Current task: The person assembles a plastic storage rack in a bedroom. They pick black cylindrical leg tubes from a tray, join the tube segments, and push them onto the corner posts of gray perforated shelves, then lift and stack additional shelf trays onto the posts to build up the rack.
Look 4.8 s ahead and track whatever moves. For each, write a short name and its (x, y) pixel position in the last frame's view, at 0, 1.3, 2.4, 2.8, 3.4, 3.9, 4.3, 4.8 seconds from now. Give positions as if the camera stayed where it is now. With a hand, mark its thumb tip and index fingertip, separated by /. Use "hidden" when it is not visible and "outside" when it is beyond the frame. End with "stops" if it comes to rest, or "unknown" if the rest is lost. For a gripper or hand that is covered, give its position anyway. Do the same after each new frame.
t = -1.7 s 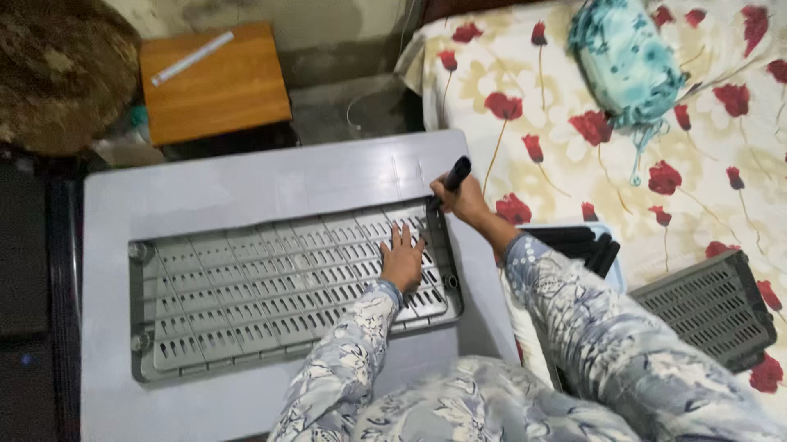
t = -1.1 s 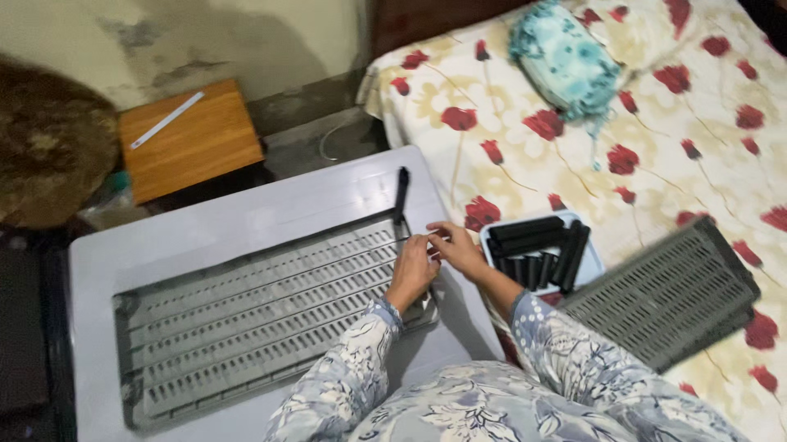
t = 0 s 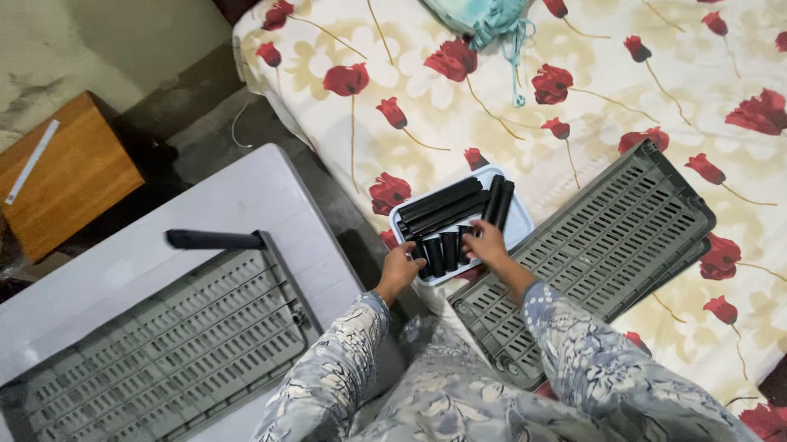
black leg tube: (448, 217) (452, 222) (304, 327) (307, 316) (288, 324) (278, 325) stops
left hand: (423, 262)/(412, 244) (423, 244)/(408, 234) (307, 329)/(297, 310) (306, 332)/(296, 311) (305, 332)/(295, 308) (303, 320)/(292, 310) (297, 316)/(290, 312) (304, 319)/(302, 315)
right hand: (463, 235)/(467, 220) (492, 199)/(501, 191) (297, 325)/(300, 312) (284, 336)/(285, 322) (275, 333)/(281, 322) (264, 334)/(271, 323) (271, 328)/(277, 320) (268, 332)/(277, 323)

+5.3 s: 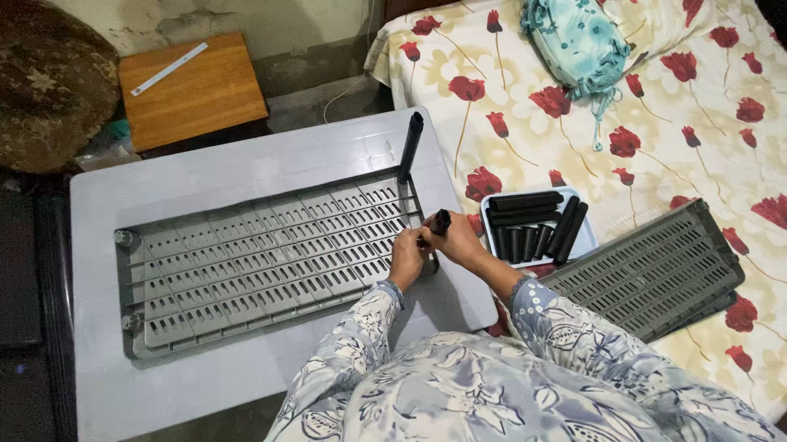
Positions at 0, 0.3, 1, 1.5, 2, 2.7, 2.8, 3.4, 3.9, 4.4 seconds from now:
black leg tube: (437, 227) (438, 228) (429, 207) stops
black leg tube: (524, 220) (524, 220) (524, 220) (524, 220) (521, 222) (529, 220) (533, 221) (530, 257) (416, 296) (254, 274)
left hand: (430, 245)/(427, 233) (428, 247)/(428, 242) (474, 258)/(471, 255) (498, 240)/(488, 228) (499, 229)/(484, 214) (501, 232)/(484, 219) (501, 239)/(487, 223) (487, 277)/(477, 254) (397, 316)/(383, 292) (254, 297)/(233, 275)
right hand: (421, 231)/(426, 230) (424, 231)/(429, 228) (473, 249)/(478, 235) (542, 236)/(538, 233) (545, 216)/(556, 201) (568, 212)/(568, 209) (575, 212)/(576, 208) (535, 254)/(532, 250) (400, 310)/(401, 297) (242, 294)/(241, 274)

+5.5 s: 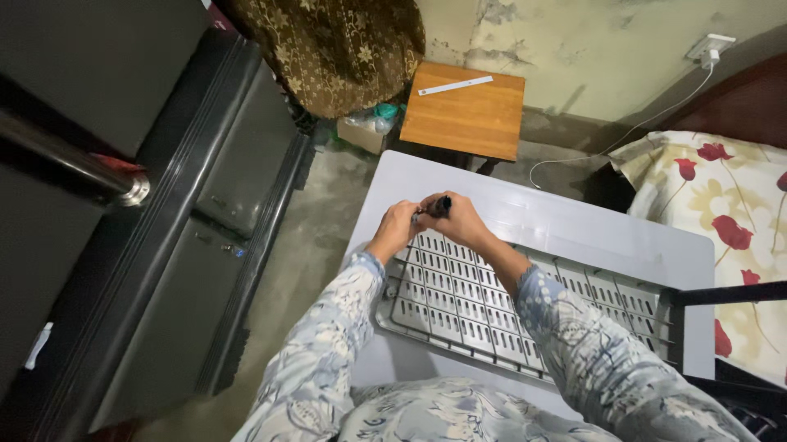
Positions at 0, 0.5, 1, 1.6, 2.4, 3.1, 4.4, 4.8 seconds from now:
left hand: (424, 227)/(426, 208) (418, 227)/(413, 214) (421, 233)/(413, 220) (418, 230)/(409, 220) (421, 227)/(419, 219) (430, 233)/(426, 220) (552, 402)/(566, 387) outside
right hand: (423, 220)/(424, 207) (412, 215)/(417, 208) (411, 214)/(415, 210) (404, 212)/(416, 209) (406, 211)/(418, 205) (419, 208)/(423, 211) (562, 401)/(556, 382) outside

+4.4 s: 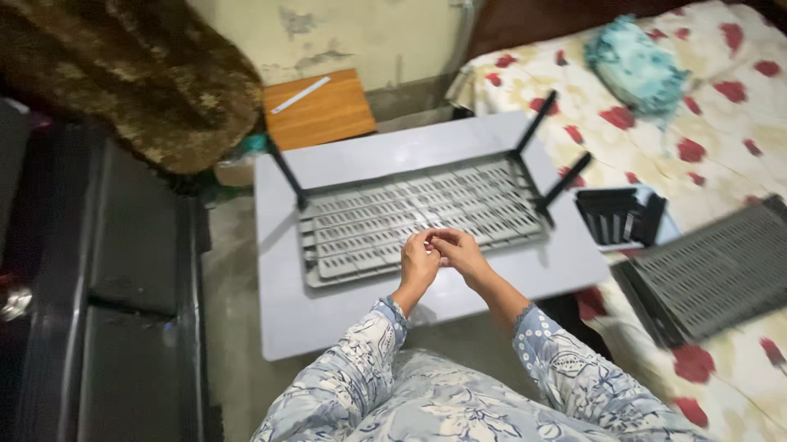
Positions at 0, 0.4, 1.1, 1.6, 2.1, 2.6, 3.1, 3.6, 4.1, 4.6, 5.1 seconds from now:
black leg tube: (606, 206) (606, 206) (606, 206) (606, 206) (606, 206) (608, 222) (612, 225) (637, 206) (649, 210) (596, 221) (489, 225)
left hand: (433, 247)/(436, 232) (527, 273)/(532, 256) (619, 251)/(628, 235) (632, 240)/(631, 224) (608, 226)/(600, 218) (586, 231)/(574, 226) (586, 230)/(572, 224) (604, 220)/(596, 210) (608, 244)/(596, 229) (572, 255)/(559, 236) (488, 250)/(479, 231)
right hand: (435, 240)/(429, 234) (530, 267)/(522, 257) (618, 244)/(613, 238) (647, 228)/(642, 225) (658, 223)/(654, 222) (635, 229)/(633, 223) (640, 223)/(640, 224) (677, 198)/(672, 197) (679, 194)/(670, 191) (620, 218)/(606, 209) (498, 233)/(485, 220)

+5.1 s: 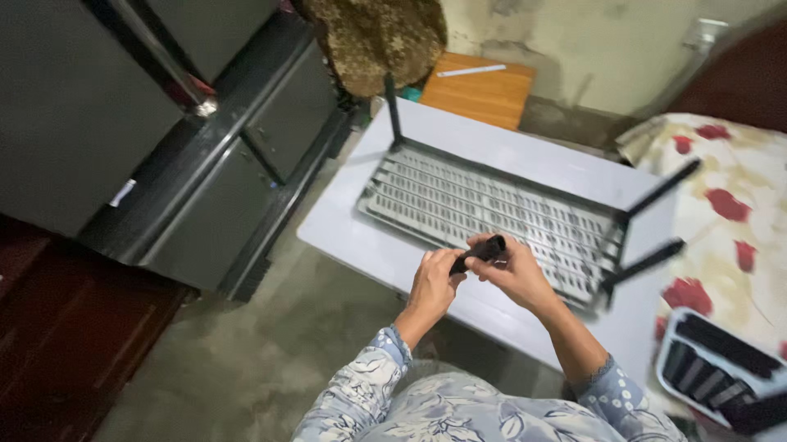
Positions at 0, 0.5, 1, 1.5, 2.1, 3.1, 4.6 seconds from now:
black leg tube: (477, 254) (414, 183) (383, 158) (376, 172) (373, 174) (378, 179) (361, 186)
left hand: (462, 277)/(463, 253) (399, 197)/(401, 185) (369, 171)/(369, 161) (364, 185)/(364, 176) (362, 186)/(363, 182) (371, 188)/(370, 182) (526, 331)/(544, 319)
right hand: (471, 263)/(472, 246) (395, 185)/(395, 181) (361, 156)/(365, 152) (350, 167)/(356, 164) (348, 154)/(352, 164) (351, 156)/(353, 164) (526, 334)/(533, 318)

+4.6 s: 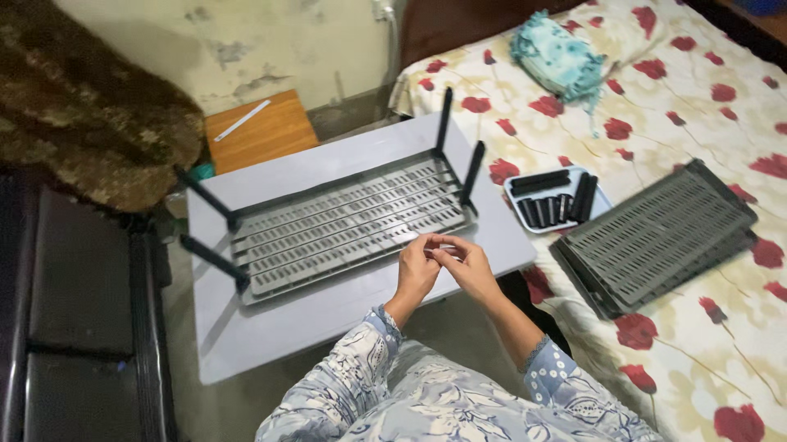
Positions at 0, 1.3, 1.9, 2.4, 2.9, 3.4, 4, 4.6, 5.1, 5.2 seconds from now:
gray perforated shelf: (659, 233) (659, 233) (620, 246) (620, 249) (621, 249) (606, 252) (606, 208) (511, 155) (429, 154) (420, 150)
left hand: (436, 254)/(438, 236) (592, 269)/(592, 258) (600, 286)/(584, 279) (598, 290)/(573, 281) (588, 273)/(562, 270) (575, 266)/(562, 264) (572, 234)/(552, 221) (463, 259)/(432, 246) (318, 286)/(303, 275) (298, 275)/(283, 262)
right hand: (437, 253)/(432, 241) (597, 258)/(592, 260) (653, 278)/(650, 278) (654, 270)/(642, 276) (665, 256)/(647, 260) (676, 245)/(656, 246) (686, 222)/(669, 218) (577, 203)/(560, 195) (472, 197)/(451, 189) (449, 191)/(430, 186)

